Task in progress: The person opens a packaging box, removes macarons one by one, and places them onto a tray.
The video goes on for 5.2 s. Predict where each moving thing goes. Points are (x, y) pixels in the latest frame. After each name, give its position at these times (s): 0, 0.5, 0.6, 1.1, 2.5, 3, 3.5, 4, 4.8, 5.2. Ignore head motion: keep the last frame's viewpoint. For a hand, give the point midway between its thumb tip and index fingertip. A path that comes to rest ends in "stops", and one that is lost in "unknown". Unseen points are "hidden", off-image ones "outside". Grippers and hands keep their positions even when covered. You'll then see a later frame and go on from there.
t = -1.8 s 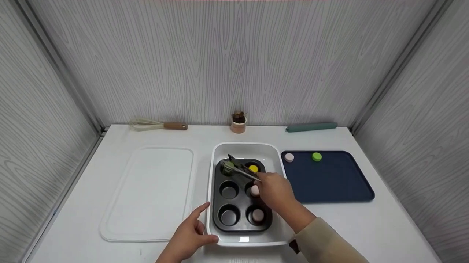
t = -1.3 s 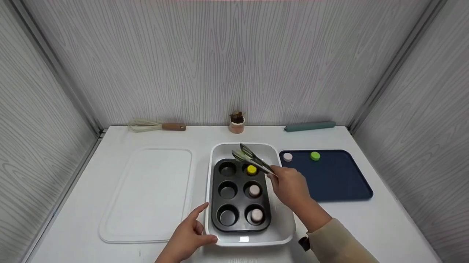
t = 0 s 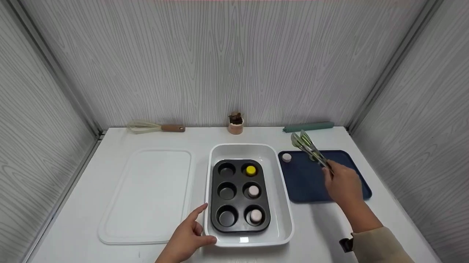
metal tongs: (313, 151) (328, 153) (331, 154) (344, 155) (351, 171) (349, 166) (350, 164) (345, 162) (307, 179) (290, 199)
green macaron: (301, 141) (318, 143) (321, 144) (336, 146) (341, 161) (340, 157) stops
right hand: (322, 161) (338, 163) (340, 164) (351, 167) (357, 181) (354, 177) (354, 175) (351, 173) (320, 191) (305, 207)

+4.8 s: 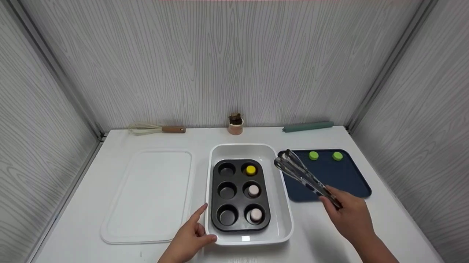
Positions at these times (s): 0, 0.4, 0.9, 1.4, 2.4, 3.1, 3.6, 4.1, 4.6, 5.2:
metal tongs: (306, 178) (290, 197) (282, 213) (280, 217) (272, 218) (276, 206) (281, 186) (300, 172) (314, 181) (317, 194)
pale pink macaron: (256, 214) (256, 214) (256, 214) (256, 214) (255, 215) (255, 200) (258, 177) (279, 160) (296, 170) (299, 184)
right hand: (319, 189) (304, 205) (295, 218) (292, 221) (287, 223) (291, 212) (297, 194) (312, 183) (325, 191) (326, 203)

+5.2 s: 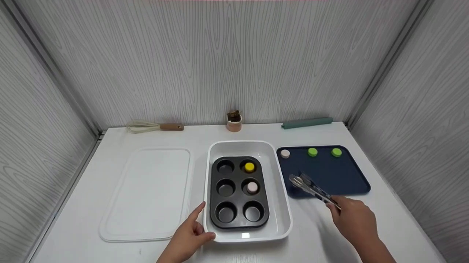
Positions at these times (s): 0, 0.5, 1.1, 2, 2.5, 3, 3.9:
metal tongs: (316, 191) (313, 195) (316, 192) (309, 174) (295, 174) (281, 179) (270, 189)
right hand: (325, 200) (323, 203) (324, 200) (318, 183) (305, 183) (292, 186) (280, 193)

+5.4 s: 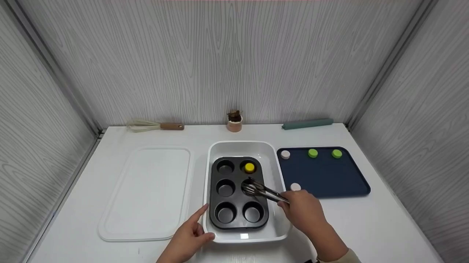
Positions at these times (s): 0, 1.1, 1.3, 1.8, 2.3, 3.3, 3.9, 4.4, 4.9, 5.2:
metal tongs: (267, 192) (270, 188) (273, 186) (291, 181) (310, 180) (337, 185) (341, 193) (341, 196) (341, 193) (337, 187)
pale pink macaron: (251, 188) (251, 181) (255, 178) (272, 168) (290, 166) (318, 170) (325, 182) (324, 186) stops
right hand: (276, 199) (279, 194) (284, 192) (302, 189) (321, 190) (347, 195) (349, 203) (349, 205) (349, 203) (345, 198)

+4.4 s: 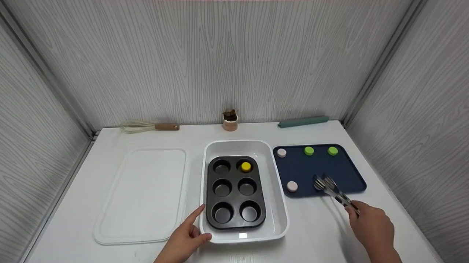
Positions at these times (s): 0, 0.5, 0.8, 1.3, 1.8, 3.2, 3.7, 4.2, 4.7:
metal tongs: (338, 194) (338, 191) (333, 185) (312, 177) (286, 170) (261, 169) stops
right hand: (345, 202) (345, 200) (341, 195) (320, 186) (295, 177) (268, 173) stops

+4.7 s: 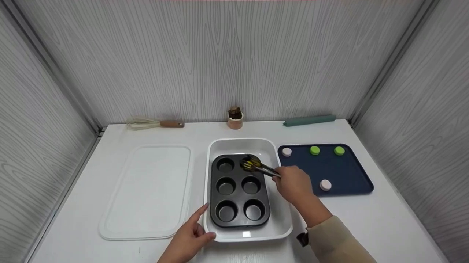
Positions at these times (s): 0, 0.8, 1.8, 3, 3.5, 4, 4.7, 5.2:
metal tongs: (263, 169) (264, 168) (291, 157) (350, 157) (362, 167) (370, 180) (374, 191) (375, 195)
yellow macaron: (250, 165) (249, 163) (272, 147) (332, 142) (345, 152) (353, 165) (359, 178) (359, 181)
right hand: (271, 174) (271, 172) (299, 164) (361, 168) (373, 179) (380, 190) (384, 201) (385, 205)

